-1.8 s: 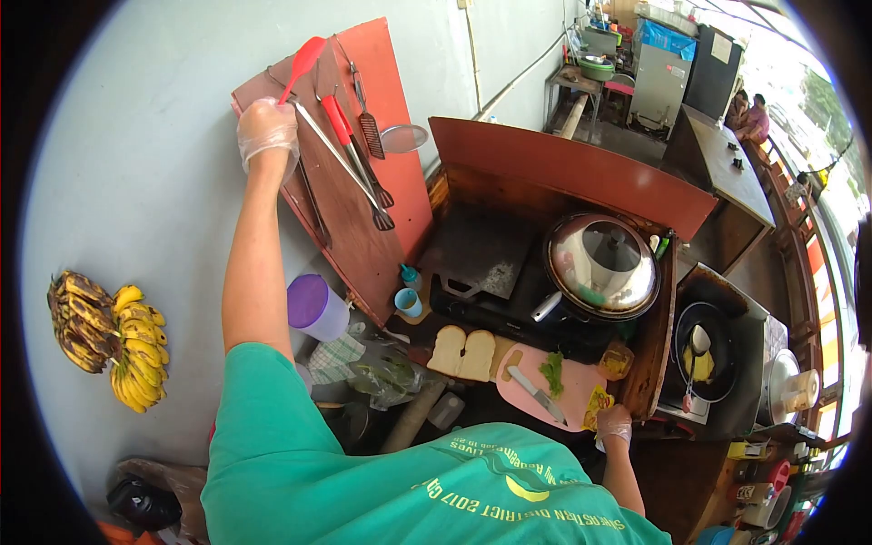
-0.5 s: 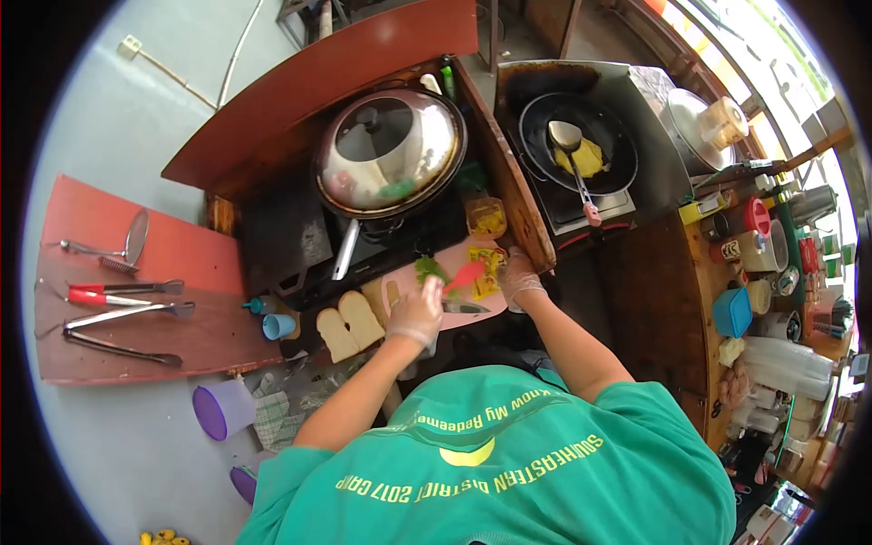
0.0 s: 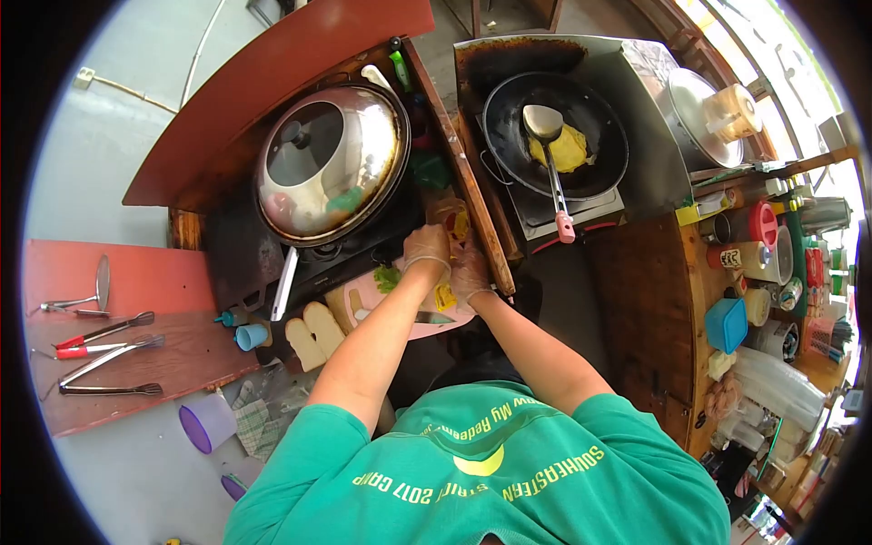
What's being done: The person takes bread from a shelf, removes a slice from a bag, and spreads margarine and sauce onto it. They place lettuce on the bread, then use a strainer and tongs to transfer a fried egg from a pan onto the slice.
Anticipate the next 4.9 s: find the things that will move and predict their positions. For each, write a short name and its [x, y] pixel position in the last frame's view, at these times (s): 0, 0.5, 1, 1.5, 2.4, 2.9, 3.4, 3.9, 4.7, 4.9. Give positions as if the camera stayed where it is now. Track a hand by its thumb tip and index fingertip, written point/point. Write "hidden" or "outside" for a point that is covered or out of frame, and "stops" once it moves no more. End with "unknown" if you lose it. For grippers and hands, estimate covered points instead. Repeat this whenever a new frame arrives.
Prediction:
red silicone spatula: [447, 229] [446, 227] [343, 362] [313, 351] [304, 339] [300, 325] [304, 335] [318, 341] [287, 343] [286, 350]
left hand: [441, 241]/[438, 239] [437, 241]/[439, 237] [341, 377]/[343, 373] [295, 365]/[302, 357] [284, 354]/[291, 348] [284, 345]/[291, 336] [286, 344]/[292, 338] [299, 348]/[306, 345] [274, 360]/[277, 350] [275, 365]/[279, 358]
right hand: [441, 260]/[465, 225] [450, 261]/[466, 222] [441, 308]/[432, 291] [352, 352]/[355, 346] [339, 350]/[341, 348] stops

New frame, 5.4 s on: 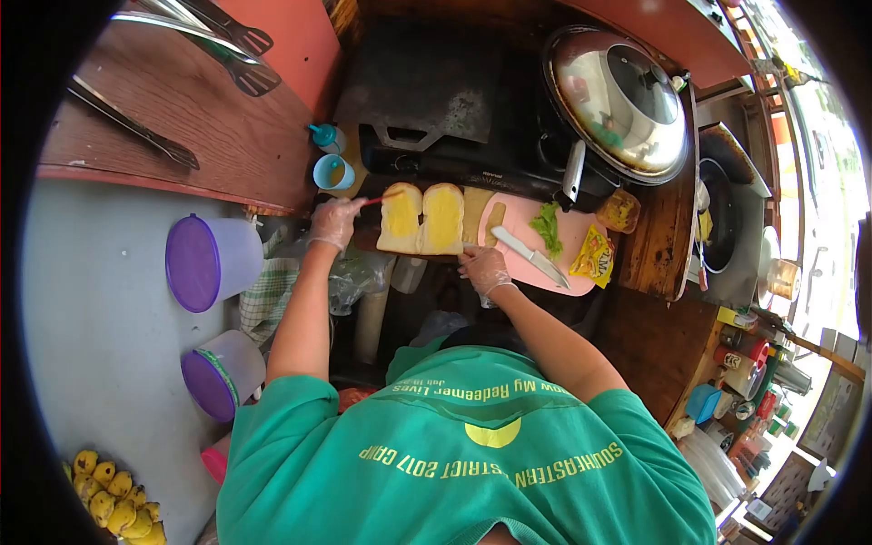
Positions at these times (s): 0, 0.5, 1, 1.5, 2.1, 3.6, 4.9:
red silicone spatula: [380, 199] [376, 237] [377, 215] [390, 237] [390, 209] [435, 230] [381, 237]
left hand: [349, 212]/[363, 203] [357, 245]/[363, 240] [359, 223]/[362, 218] [366, 239]/[369, 236] [371, 219]/[372, 218] [415, 232]/[416, 229] [369, 248]/[365, 251]

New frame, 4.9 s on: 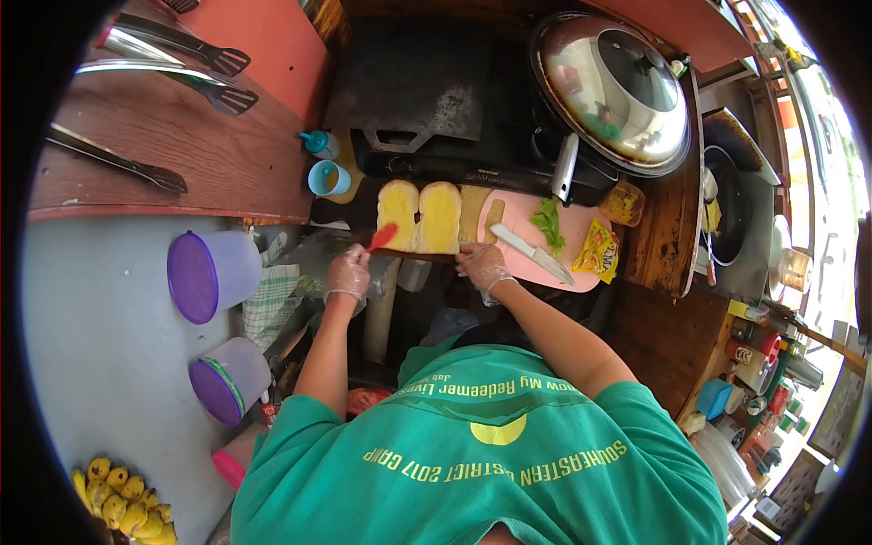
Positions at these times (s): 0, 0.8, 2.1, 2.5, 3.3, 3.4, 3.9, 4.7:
red silicone spatula: [379, 240] [617, 224] [617, 216] stops
orange sauce squeeze bottle: [747, 357] [747, 357] [763, 382] [818, 406] [408, 210] [411, 205] [369, 225] [415, 212]
left hand: [367, 252]/[363, 255] [608, 242]/[610, 232] [642, 334]/[650, 331] [734, 411]/[750, 361] [430, 207]/[404, 193] [437, 202]/[407, 185] [396, 213]/[371, 207] [430, 204]/[400, 193]
right hand: [458, 253]/[455, 256] [618, 335]/[613, 327] [763, 373]/[763, 382] [805, 429]/[817, 407] [614, 338]/[615, 312] [618, 335]/[619, 310] [625, 345]/[629, 324] [626, 355]/[631, 333]

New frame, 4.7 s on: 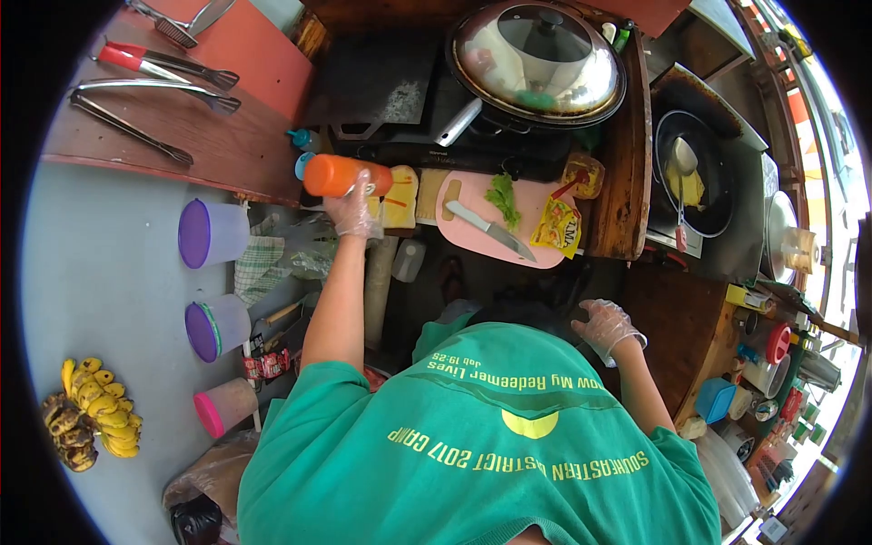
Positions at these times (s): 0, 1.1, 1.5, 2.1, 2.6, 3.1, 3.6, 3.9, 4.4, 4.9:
orange sauce squeeze bottle: [347, 177] [343, 211] [372, 234] [754, 373] [741, 367] stops
green lettuce leaf: [504, 200] [504, 200] [504, 200] [504, 200] [504, 200] [504, 200] [493, 204] [468, 211] [391, 185] [387, 179]
left hand: [366, 173]/[346, 167] [353, 199]/[339, 194] [336, 230]/[350, 219] [722, 304]/[726, 326] [621, 316]/[617, 310] [517, 214]/[500, 211] [490, 201]/[490, 205] [459, 204]/[466, 208] [380, 187]/[385, 189] [380, 189]/[374, 174]
right hand: [577, 325]/[587, 305] [593, 333]/[602, 316] [583, 316]/[584, 295] [725, 374]/[766, 354] [747, 358]/[753, 372] [750, 354]/[750, 369] [600, 307]/[598, 297] [463, 211]/[466, 199] [393, 185]/[402, 180] [392, 181]/[394, 178]

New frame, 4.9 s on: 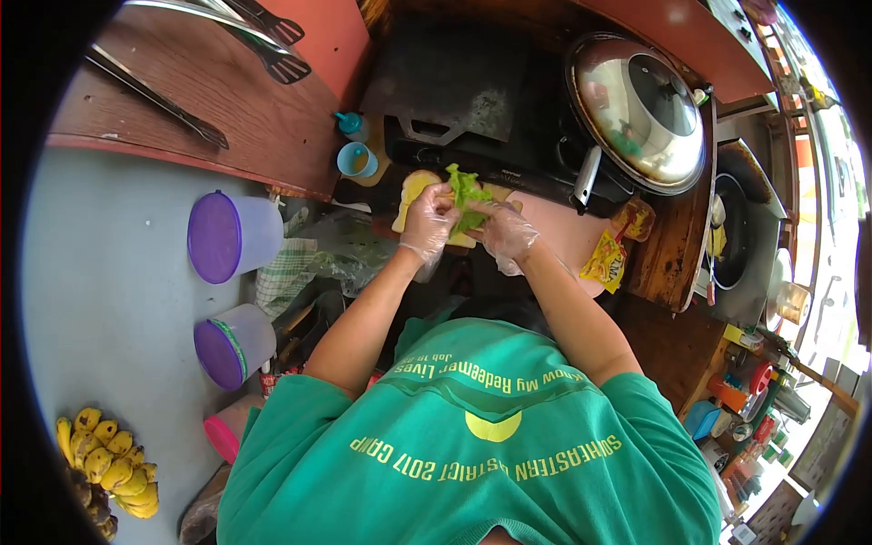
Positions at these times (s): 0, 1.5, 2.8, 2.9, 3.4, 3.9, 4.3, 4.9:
green lettuce leaf: [466, 198] [594, 263] [628, 355] [611, 329] [475, 251] [465, 227] [460, 208] [463, 206]
left hand: [460, 209]/[451, 189] [539, 249]/[529, 248] [636, 362]/[636, 360] [609, 328]/[611, 324] [472, 259]/[474, 254] [449, 227]/[454, 220] [439, 203]/[438, 203] [452, 187]/[451, 184]
right hand: [473, 202]/[470, 196] [583, 259]/[590, 250] [631, 370]/[624, 360] [624, 345]/[615, 337] [478, 266]/[476, 248] [471, 232]/[467, 228] [478, 213]/[483, 211] [468, 232]/[467, 245]

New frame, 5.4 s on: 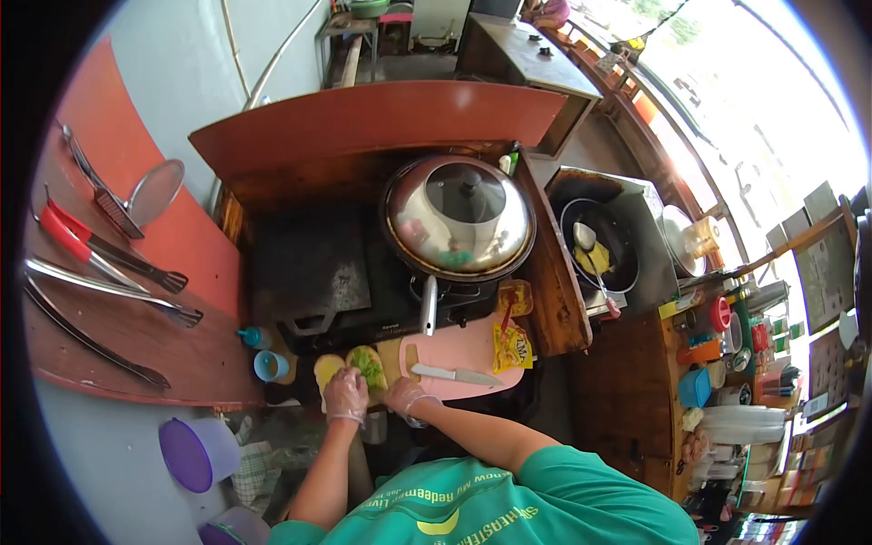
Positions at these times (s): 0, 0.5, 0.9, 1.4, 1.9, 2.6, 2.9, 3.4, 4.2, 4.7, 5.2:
domed steel and glass wok lid: [458, 215] [458, 215] [458, 215] [458, 215] [463, 197] [303, 258] [310, 262] stops
long-handled mesh strainer: [429, 302] [429, 302] [429, 302] [429, 302] [429, 302] [456, 234] [484, 229] [514, 196] [673, 237] [664, 244] [668, 245]
metal turner with pink handle: [595, 267] [595, 267] [595, 267] [595, 267] [595, 267] [595, 267] [595, 267] [595, 267] [595, 265] [585, 248] [590, 273]
yellow fried egg: [593, 258] [593, 258] [593, 258] [593, 258] [593, 258] [593, 258] [593, 258] [593, 258] [593, 258] [593, 258] [609, 251]
left hand: [361, 376]/[358, 373] [596, 431]/[639, 417] [493, 400]/[513, 386] [484, 224]/[476, 199] [448, 148]/[441, 152] [289, 224]/[284, 226] [305, 235]/[288, 233] [371, 288]/[354, 272] [622, 302]/[615, 292] [622, 240]/[618, 235] [611, 292]/[611, 293]
right hand: [384, 397]/[390, 401] [373, 395]/[384, 397] [536, 402]/[528, 412] [613, 339]/[606, 347] [584, 402]/[578, 407] [446, 277]/[437, 295] [483, 303]/[494, 319] [561, 303]/[562, 307] [685, 296]/[691, 307] [677, 302]/[673, 308] [684, 303]/[679, 309]

